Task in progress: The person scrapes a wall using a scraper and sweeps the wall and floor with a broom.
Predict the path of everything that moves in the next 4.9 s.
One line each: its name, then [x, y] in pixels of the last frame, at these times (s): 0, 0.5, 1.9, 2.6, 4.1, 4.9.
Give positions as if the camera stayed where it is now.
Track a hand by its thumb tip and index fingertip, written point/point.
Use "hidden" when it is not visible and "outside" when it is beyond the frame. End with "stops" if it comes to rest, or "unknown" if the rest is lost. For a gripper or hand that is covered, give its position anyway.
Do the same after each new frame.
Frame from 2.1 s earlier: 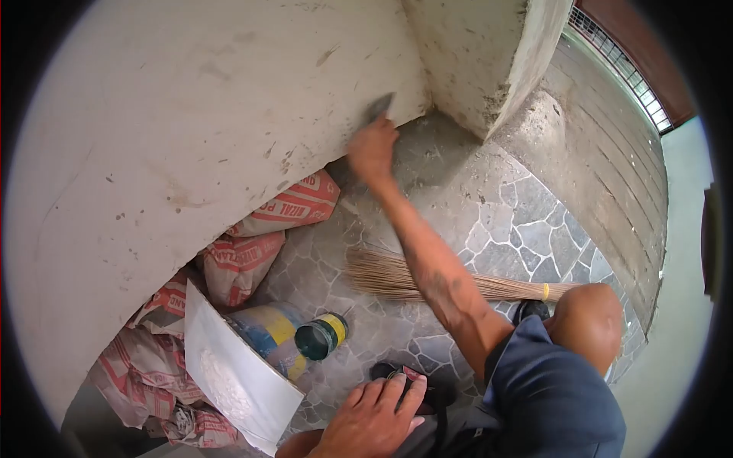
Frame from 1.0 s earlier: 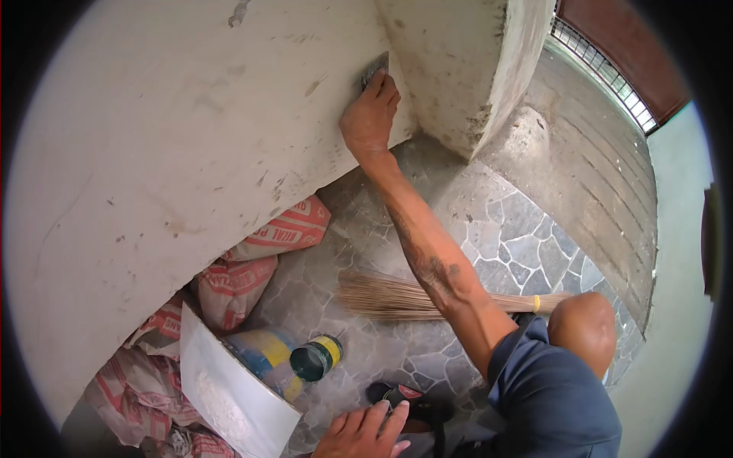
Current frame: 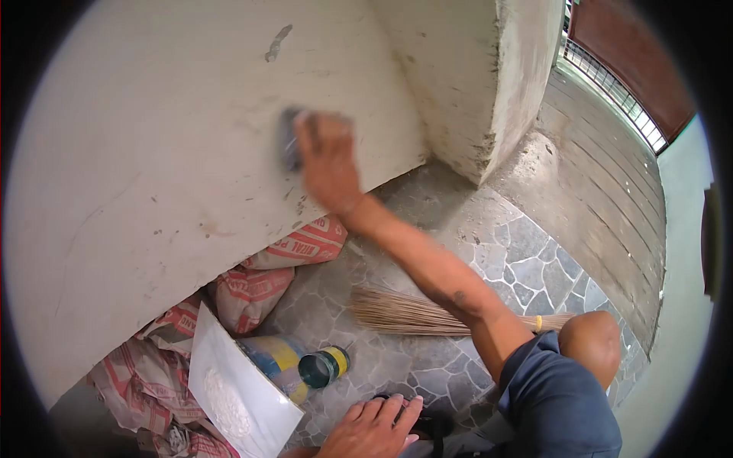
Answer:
flat metal scraper: [295, 139] [301, 66] [261, 90] outside [293, 210] [302, 209]
left hand: [412, 439]/[417, 400] [403, 442]/[408, 407] [381, 454]/[377, 416] [395, 446]/[397, 409] outside/[388, 430] [377, 456]/[385, 424]
right hand: [311, 152]/[307, 118] [309, 84]/[319, 52] [279, 110]/[272, 74] outside [308, 203]/[294, 195] [311, 203]/[308, 195]

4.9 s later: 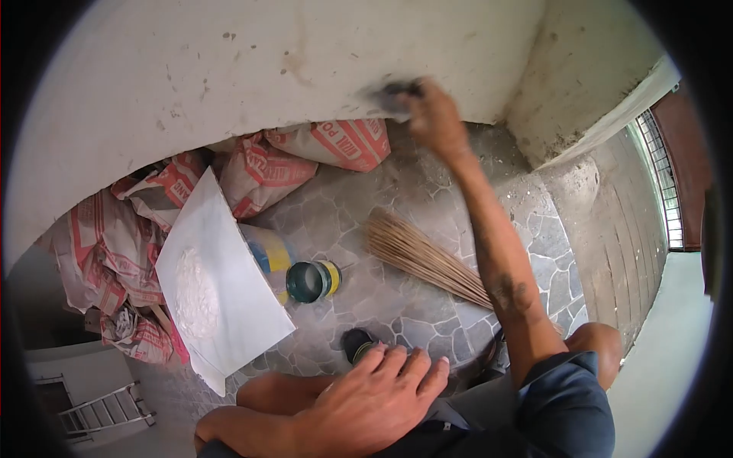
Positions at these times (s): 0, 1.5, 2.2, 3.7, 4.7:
flat metal scraper: [395, 98] [345, 99] [447, 88] [205, 59] [250, 103]
left hand: [421, 407]/[443, 367] [440, 394]/[454, 350] [428, 387]/[442, 343] [383, 427]/[397, 394] outside/[350, 451]
right hand: [409, 96]/[408, 88] [345, 124]/[368, 83] [432, 105]/[462, 90] [235, 26]/[218, 24] [268, 62]/[242, 73]

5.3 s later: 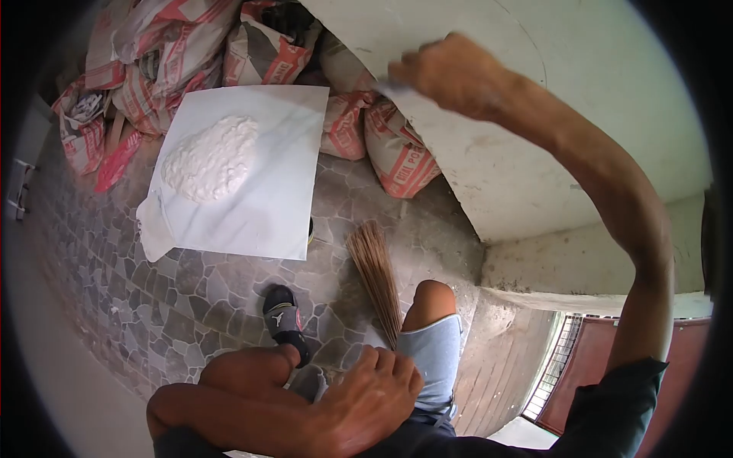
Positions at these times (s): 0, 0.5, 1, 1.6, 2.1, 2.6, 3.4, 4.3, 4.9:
flat metal scraper: [393, 85] [444, 107] [332, 15] [425, 102] [491, 145] [572, 71] hidden [578, 8] hidden
left hand: [393, 396]/[402, 376] [389, 394]/[402, 367] [402, 387]/[410, 365] [398, 392]/[404, 372] [394, 392]/[413, 365] [402, 388]/[423, 363] [395, 378]/[407, 356] [398, 384]/[411, 351] [412, 362]/[425, 326]
right hand: [417, 65]/[402, 60] [484, 111]/[462, 100] [373, 16]/[364, 14] [445, 105]/[433, 100] [529, 132]/[511, 120] [588, 96]/[582, 81] unknown

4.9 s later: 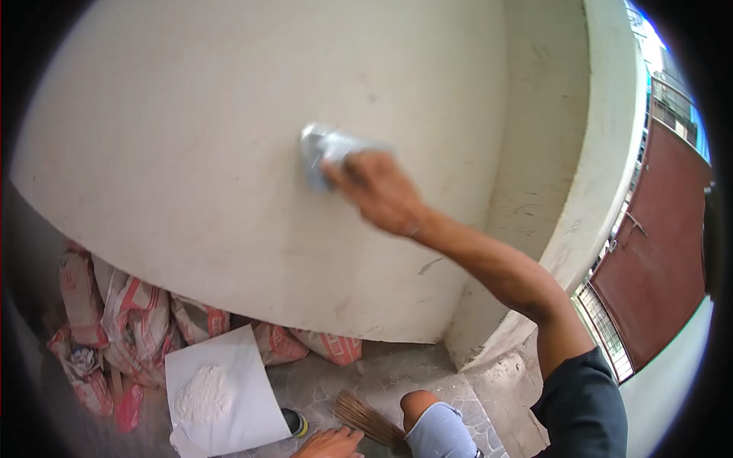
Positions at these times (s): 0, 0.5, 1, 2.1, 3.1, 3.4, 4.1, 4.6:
flat metal scraper: [338, 157] [467, 87] [592, 109] [467, 397] hidden hidden [513, 325] [508, 342]
left hand: [357, 455]/[357, 434] [376, 451]/[368, 435] [404, 421]/[400, 405] [522, 303]/[508, 268] unknown
right hand: [359, 177]/[345, 157] [478, 115]/[482, 93] [576, 85]/[586, 84] [468, 404]/[473, 401] unknown

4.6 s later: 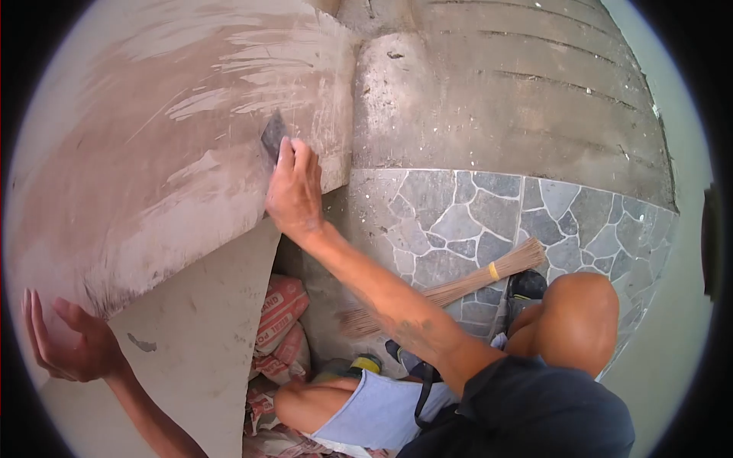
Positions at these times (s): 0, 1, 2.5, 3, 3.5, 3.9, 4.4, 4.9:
flat metal scraper: [276, 140] [212, 140] [348, 42] [349, 40] [350, 39] [311, 19] [323, 16] [326, 28]
left hand: [41, 301]/[31, 299] [43, 290]/[36, 286] [60, 279]/[42, 294] unknown
right hand: [281, 163]/[288, 143] [222, 179]/[226, 144] [340, 28]/[342, 34] unknown

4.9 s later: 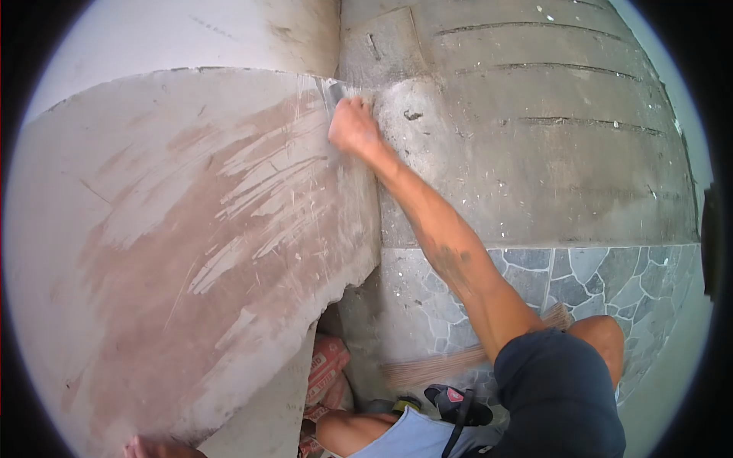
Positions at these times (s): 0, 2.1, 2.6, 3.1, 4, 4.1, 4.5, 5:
flat metal scraper: [332, 97] hidden hidden hidden hidden [364, 195] [370, 187] [378, 177]

